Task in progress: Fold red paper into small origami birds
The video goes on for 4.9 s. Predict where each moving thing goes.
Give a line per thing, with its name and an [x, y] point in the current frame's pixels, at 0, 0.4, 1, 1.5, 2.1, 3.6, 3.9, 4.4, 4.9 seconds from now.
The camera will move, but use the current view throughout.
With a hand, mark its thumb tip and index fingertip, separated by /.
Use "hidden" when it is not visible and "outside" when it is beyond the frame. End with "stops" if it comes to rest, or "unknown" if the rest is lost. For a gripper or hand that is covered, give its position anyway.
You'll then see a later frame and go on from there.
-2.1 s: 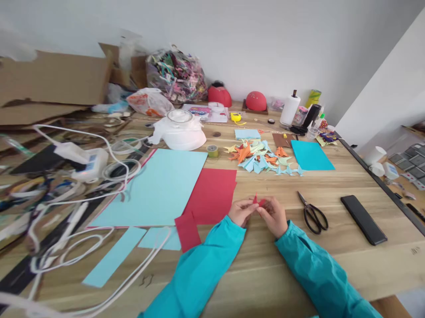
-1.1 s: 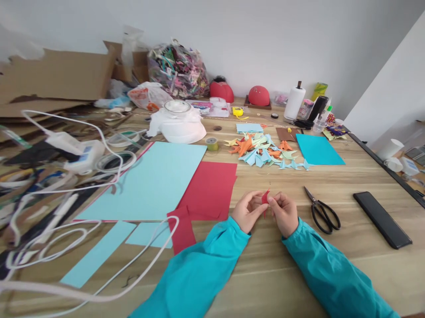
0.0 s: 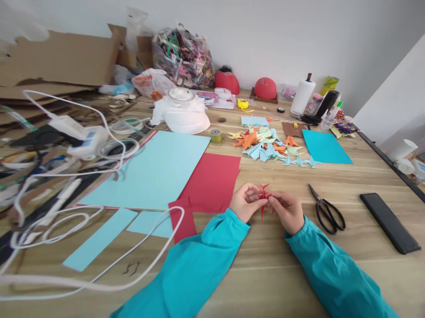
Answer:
left hand: [271, 201]/[258, 194] [270, 202]/[262, 194] [270, 203]/[264, 192] [269, 202]/[264, 193] [270, 201]/[263, 193] [267, 202]/[267, 196] [267, 203]/[269, 199] [266, 203]/[269, 199] [269, 203]/[267, 196]
right hand: [269, 198]/[266, 197] [269, 200]/[266, 201] [266, 200]/[267, 204] [267, 202]/[267, 203] [271, 202]/[266, 202] [271, 197]/[269, 206] stops

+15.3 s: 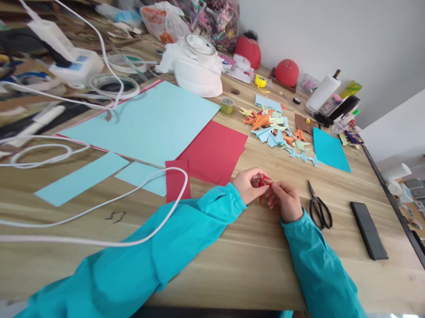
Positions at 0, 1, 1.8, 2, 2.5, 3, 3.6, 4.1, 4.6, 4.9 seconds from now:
small red origami bird: [263, 182] [263, 181] [261, 176] [264, 177] [270, 184] [273, 187] [276, 188] [272, 199] [270, 199] [265, 186]
left hand: [271, 187]/[268, 180] [272, 188]/[268, 179] [270, 182]/[265, 177] [273, 189]/[268, 178] [267, 193]/[277, 183] [269, 177]/[266, 178] [270, 182]/[268, 176] [275, 202]/[276, 191] [275, 206]/[276, 195] [273, 192]/[272, 183]
right hand: [272, 183]/[268, 190] [274, 183]/[272, 190] [258, 194]/[261, 190] [268, 186]/[268, 186] [279, 182]/[278, 179] [280, 183]/[279, 179] [281, 183]/[280, 179] [275, 188]/[274, 181] [274, 187]/[274, 180] [276, 189]/[275, 185]

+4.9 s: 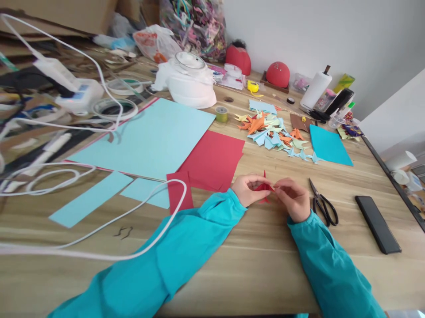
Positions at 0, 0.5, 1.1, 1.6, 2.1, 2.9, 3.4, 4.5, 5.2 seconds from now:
right hand: [275, 190]/[275, 186] [272, 193]/[270, 191] [271, 194]/[271, 193] [274, 196]/[276, 197] [271, 196]/[273, 194] [271, 194]/[272, 193] [270, 193]/[273, 194] [271, 190]/[270, 193] [274, 189]/[274, 191]

